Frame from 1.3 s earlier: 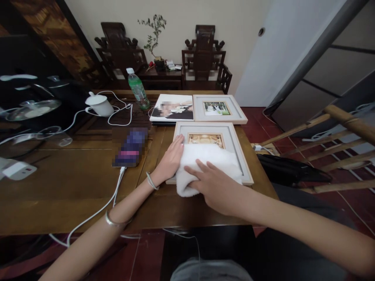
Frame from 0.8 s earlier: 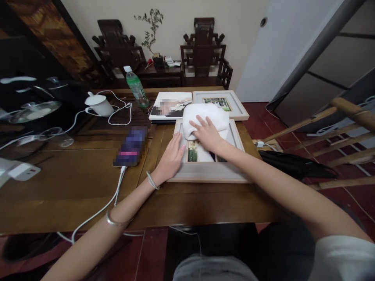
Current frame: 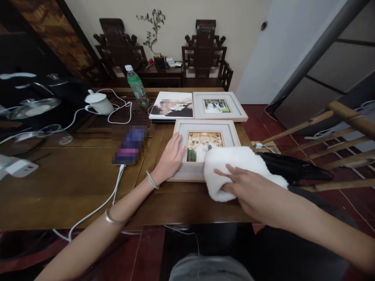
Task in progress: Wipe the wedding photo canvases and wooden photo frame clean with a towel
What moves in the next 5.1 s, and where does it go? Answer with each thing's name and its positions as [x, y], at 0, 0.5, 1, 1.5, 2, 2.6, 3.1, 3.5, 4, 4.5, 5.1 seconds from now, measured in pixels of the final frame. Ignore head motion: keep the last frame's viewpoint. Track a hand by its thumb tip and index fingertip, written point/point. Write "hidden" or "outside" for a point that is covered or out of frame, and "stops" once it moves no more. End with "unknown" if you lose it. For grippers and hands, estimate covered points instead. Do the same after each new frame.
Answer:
white folded towel: [241, 170] [225, 125] [223, 169] [220, 121] [210, 170] [223, 158] [233, 161] [229, 162] [250, 138] [251, 145] [204, 162]
left hand: [184, 146]/[183, 136] [185, 146]/[184, 136] [185, 147]/[184, 136] [185, 149]/[186, 138] [181, 143]/[185, 137] [183, 146]/[184, 135] [185, 148]/[184, 137] [188, 152]/[186, 138] [188, 153]/[188, 142] [188, 152]/[187, 142] [182, 144]/[185, 138]
right hand: [242, 190]/[221, 190] [224, 139]/[211, 137] [230, 190]/[205, 186] [216, 136]/[205, 136] [209, 194]/[191, 188] [214, 178]/[206, 177] [214, 178]/[211, 177] [213, 180]/[210, 180] [248, 153]/[236, 153] [251, 162]/[235, 161] [201, 181]/[190, 180]

